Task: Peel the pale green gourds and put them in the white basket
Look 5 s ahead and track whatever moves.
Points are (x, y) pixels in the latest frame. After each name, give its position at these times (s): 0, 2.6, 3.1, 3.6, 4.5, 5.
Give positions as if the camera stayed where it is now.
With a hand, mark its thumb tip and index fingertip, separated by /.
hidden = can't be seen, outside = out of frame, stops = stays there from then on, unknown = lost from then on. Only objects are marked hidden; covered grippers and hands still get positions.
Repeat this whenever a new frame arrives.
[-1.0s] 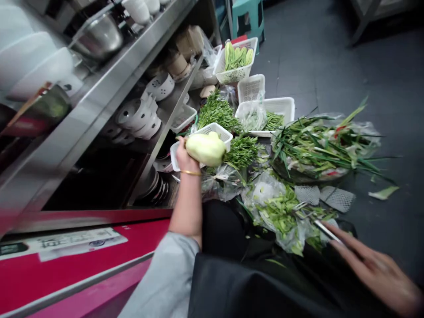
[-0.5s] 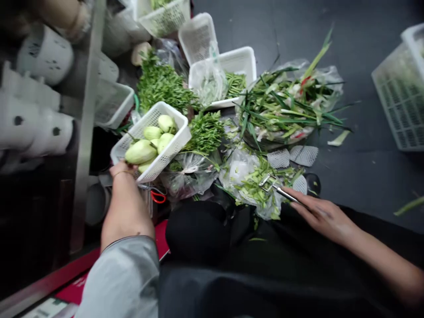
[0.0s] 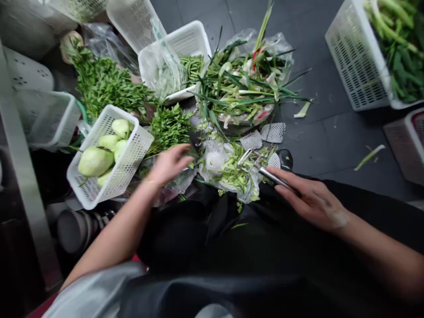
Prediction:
metal vegetable peeler: (260, 169) (267, 173) (266, 173) (264, 172) (229, 157) (201, 135)
large peeled pale green gourd: (95, 162) (95, 162) (95, 162) (95, 162) (95, 162) (114, 156)
white plastic basket of peeled gourds: (110, 157) (110, 157) (110, 157) (110, 157) (110, 157) (117, 153)
clear plastic bag with peelings: (229, 168) (225, 170) (235, 171) (223, 174) stops
left hand: (192, 159)/(191, 146) (238, 181)/(232, 170) (242, 164)/(243, 160) (219, 162)/(216, 161) (43, 207)/(50, 204) (89, 180)/(90, 182)
right hand: (281, 186)/(268, 165) (292, 196)/(279, 174) unknown

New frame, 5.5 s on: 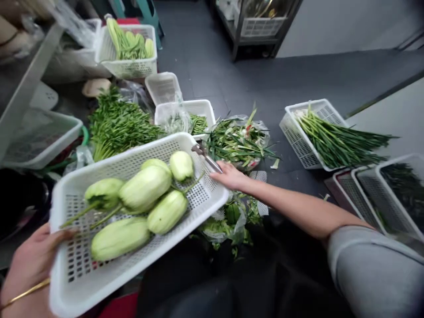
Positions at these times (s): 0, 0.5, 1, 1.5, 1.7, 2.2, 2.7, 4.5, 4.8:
metal vegetable peeler: (207, 159) (284, 128) (268, 128) (261, 137) (276, 134) (307, 195) (303, 196) (228, 198) (269, 239)
large peeled pale green gourd: (146, 187) (251, 135) (254, 144) stops
white plastic basket of peeled gourds: (136, 212) (237, 140) (234, 139) stops
green gourd with long stem: (234, 211) (234, 211) (234, 211) (234, 211) (234, 211) (234, 211) hidden (235, 282) (208, 246)
right hand: (211, 174)/(213, 172) (279, 141)/(281, 142) (267, 138)/(268, 138) (263, 143)/(267, 140) (278, 146)/(278, 148) (300, 213)/(291, 203) (301, 213)/(289, 202) (219, 232)/(218, 228) (260, 257)/(251, 229)

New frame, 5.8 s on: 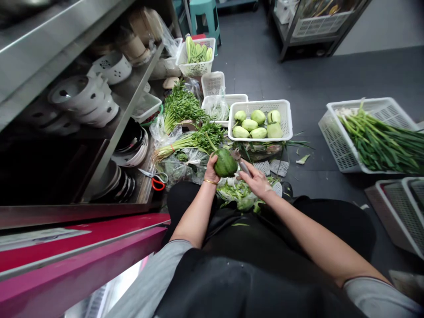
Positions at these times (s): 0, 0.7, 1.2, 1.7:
metal vegetable peeler: (241, 163) (246, 174) (249, 182) (235, 169)
green gourd with long stem: (225, 163) (216, 162) (222, 166) (221, 165)
left hand: (216, 156)/(221, 154) (203, 156)/(212, 150) (208, 160)/(217, 150) (209, 158)/(226, 158)

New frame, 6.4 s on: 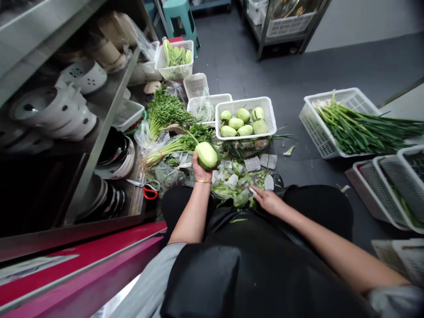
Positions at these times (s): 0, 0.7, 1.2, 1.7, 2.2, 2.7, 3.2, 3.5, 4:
metal vegetable peeler: hidden (235, 151) (250, 182) (248, 201) (247, 185) (245, 199) (227, 153) (243, 159) (255, 198)
green gourd with long stem: (207, 155) (216, 162) (214, 156) (210, 156) (207, 154) (207, 156) (220, 164) (233, 168) (227, 165)
left hand: (194, 153)/(202, 149) (203, 155)/(214, 151) (204, 154)/(209, 150) (198, 153)/(207, 148) (196, 152)/(205, 146) (193, 153)/(203, 147) (210, 157)/(217, 153) (223, 159)/(231, 158) (221, 163)/(222, 152)

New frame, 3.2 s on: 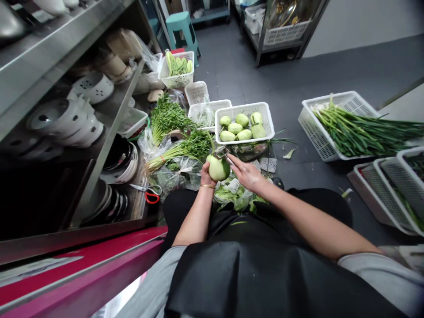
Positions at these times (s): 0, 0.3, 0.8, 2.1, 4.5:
metal vegetable peeler: (225, 156) (240, 162) (252, 200) (242, 193) (242, 185)
green gourd with long stem: (219, 167) (231, 171) (225, 167) (216, 160) (226, 161)
left hand: (209, 160)/(215, 156) (221, 162)/(229, 161) (219, 165)/(221, 155) (208, 156)/(214, 151) (216, 155)/(222, 151)
right hand: (235, 168)/(229, 157) (248, 176)/(244, 162) (260, 198)/(251, 187) (249, 197)/(241, 186) (250, 194)/(244, 180)

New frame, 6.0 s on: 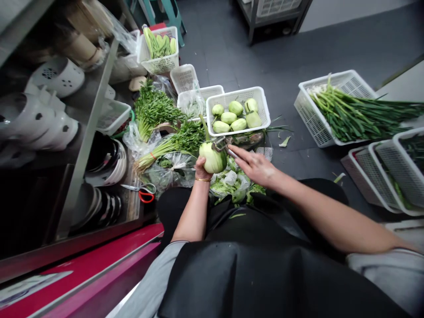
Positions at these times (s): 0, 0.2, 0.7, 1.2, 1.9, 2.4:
metal vegetable peeler: (227, 148) (251, 188) (243, 192) (239, 185) (234, 157) (231, 158)
green gourd with long stem: (213, 157) (204, 150) (203, 153) (205, 153) (204, 152) (215, 157)
left hand: (202, 157)/(208, 146) (193, 153)/(203, 142) (194, 154)/(200, 144) (197, 154)/(199, 143) (189, 151)/(206, 141) (208, 154)/(211, 145)
right hand: (238, 166)/(229, 153) (256, 195)/(246, 185) (250, 197)/(241, 187) (247, 191)/(238, 180) (246, 171)/(238, 157) (238, 173)/(232, 158)

